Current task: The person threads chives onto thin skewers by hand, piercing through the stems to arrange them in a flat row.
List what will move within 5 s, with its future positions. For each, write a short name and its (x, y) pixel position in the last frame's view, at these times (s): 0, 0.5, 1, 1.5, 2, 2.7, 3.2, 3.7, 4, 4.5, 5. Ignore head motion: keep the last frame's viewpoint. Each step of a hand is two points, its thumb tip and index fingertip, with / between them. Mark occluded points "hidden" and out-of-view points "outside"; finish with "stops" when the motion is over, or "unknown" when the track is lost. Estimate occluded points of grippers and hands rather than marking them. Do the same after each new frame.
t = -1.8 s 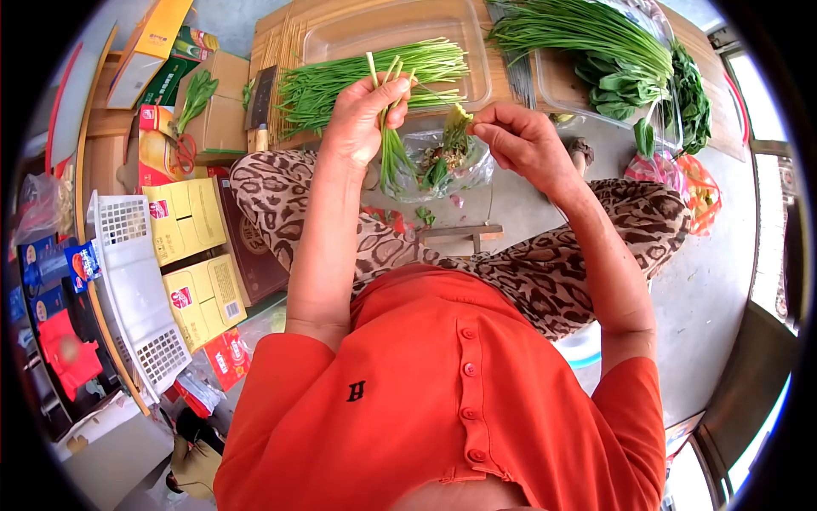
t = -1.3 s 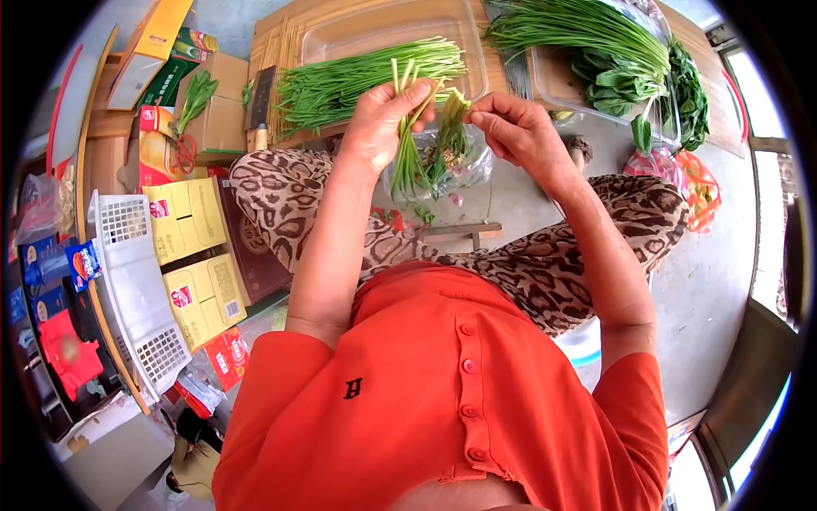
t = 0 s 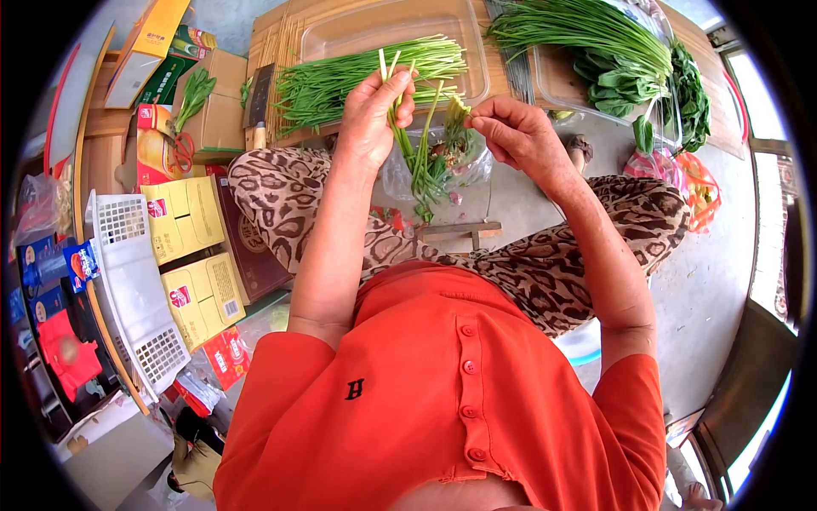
left hand: (404, 75)/(411, 74) (402, 78)/(409, 77) (415, 89)/(420, 88) (391, 70)/(410, 74) (379, 76)/(385, 80) (392, 81)/(399, 75) (399, 81)/(407, 77) stops

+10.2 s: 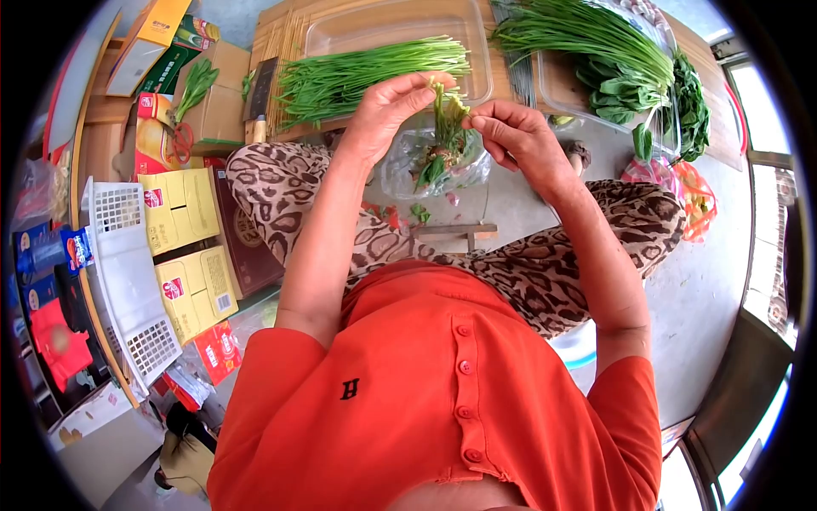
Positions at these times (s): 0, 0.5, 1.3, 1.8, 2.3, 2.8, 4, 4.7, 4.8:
skewer with threaded chives: (449, 114) (449, 120) (441, 136) (474, 130) (511, 109) (516, 92) (470, 104) (465, 113) (464, 113)
small bunch of chives: hidden hidden hidden hidden hidden (388, 94) (397, 131) (402, 127) (400, 124)
left hand: (431, 87)/(442, 77) (431, 97)/(441, 101) (457, 112)/(463, 119) (441, 103)/(451, 103) (444, 94)/(443, 84) (439, 96)/(440, 92) (396, 66)/(401, 62) (403, 68)/(407, 63) (403, 68)/(403, 64)
right hand: (478, 119)/(466, 128) (482, 125)/(473, 132) (486, 127)/(482, 135) (511, 120)/(506, 129) (547, 106)/(540, 115) (544, 95)/(533, 104) (503, 111)/(494, 120) (493, 122)/(485, 130) (491, 123)/(485, 131)

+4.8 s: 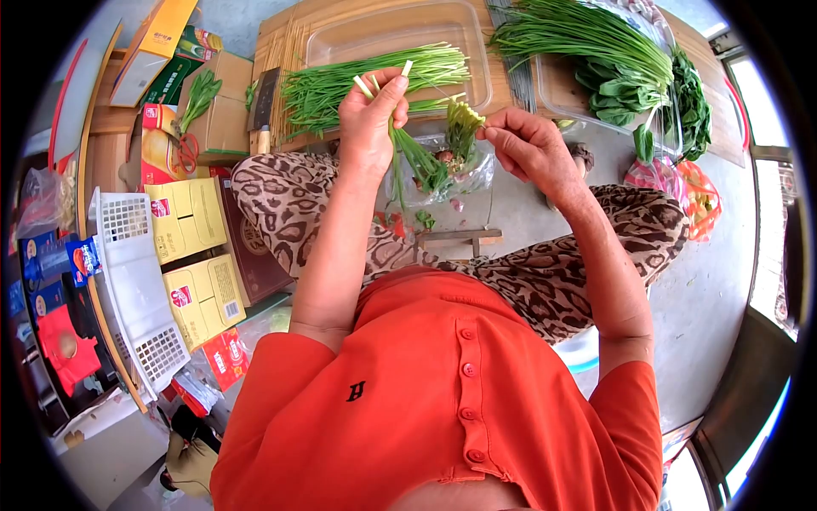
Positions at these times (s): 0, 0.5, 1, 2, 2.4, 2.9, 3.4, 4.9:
small bunch of chives: (400, 135) (393, 126) (393, 127) (387, 114) (419, 118) (395, 146) (405, 139) (394, 119)
left hand: (401, 80)/(401, 75) (408, 81)/(402, 79) (409, 83)/(402, 80) (409, 87)/(404, 84) (424, 89)/(433, 87) (401, 87)/(407, 87) (409, 88)/(416, 81) (410, 91)/(405, 85)

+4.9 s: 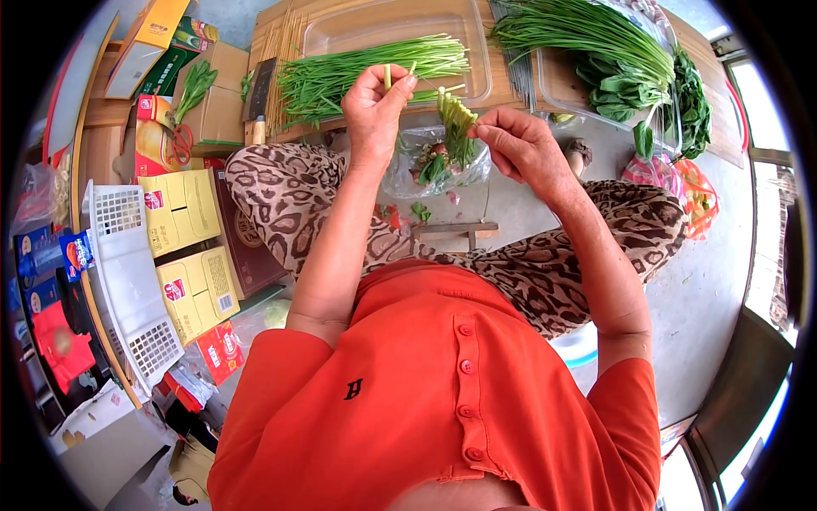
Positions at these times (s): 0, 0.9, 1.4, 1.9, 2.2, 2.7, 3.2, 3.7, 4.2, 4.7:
skewer with threaded chives: hidden (475, 103) (454, 119) (454, 118) (454, 117) (453, 118) (453, 119) (450, 119) (448, 119) (492, 91)
small bunch of chives: (393, 109) (386, 116) (403, 126) (401, 128) (402, 128) (402, 129) (391, 130) (377, 131) (387, 136) hidden
left hand: (410, 80)/(405, 74) (383, 69)/(398, 57) (405, 75)/(411, 73) (401, 74)/(412, 71) (401, 73)/(414, 71) (401, 75)/(414, 74) (401, 76)/(412, 74) (400, 77)/(410, 78) (419, 94)/(427, 97) (422, 84)/(428, 79)

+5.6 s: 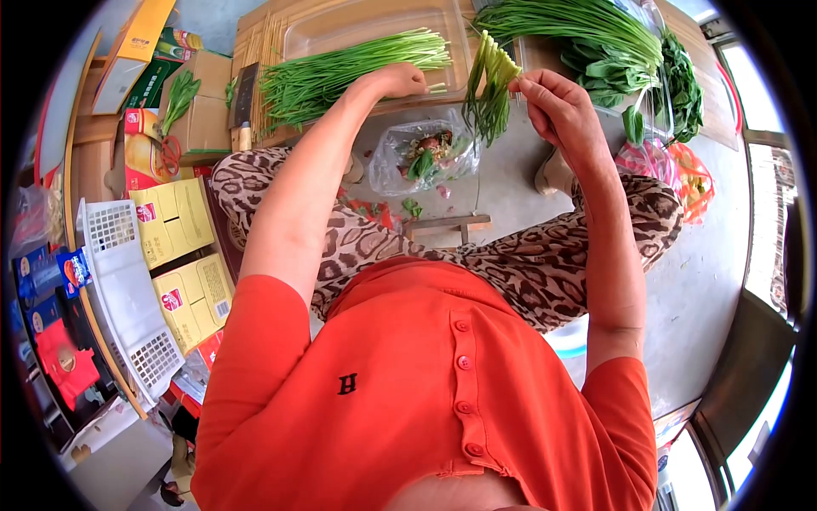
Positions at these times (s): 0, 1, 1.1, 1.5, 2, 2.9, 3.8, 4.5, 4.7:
skewer with threaded chives: hidden (459, 85) (455, 88) (448, 99) (444, 102) (438, 107) (442, 103) (435, 108) (435, 108)
small bunch of chives: (364, 93) (378, 120) (381, 121) (389, 120) (385, 124) (373, 125) (368, 117) (384, 126) hidden
left hand: (429, 90)/(419, 90) (386, 56)/(396, 47) (381, 58)/(392, 50) (386, 55)/(397, 52) (380, 60)/(393, 55) (384, 66)/(393, 62) (374, 58)/(392, 57) (383, 67)/(395, 66) unknown

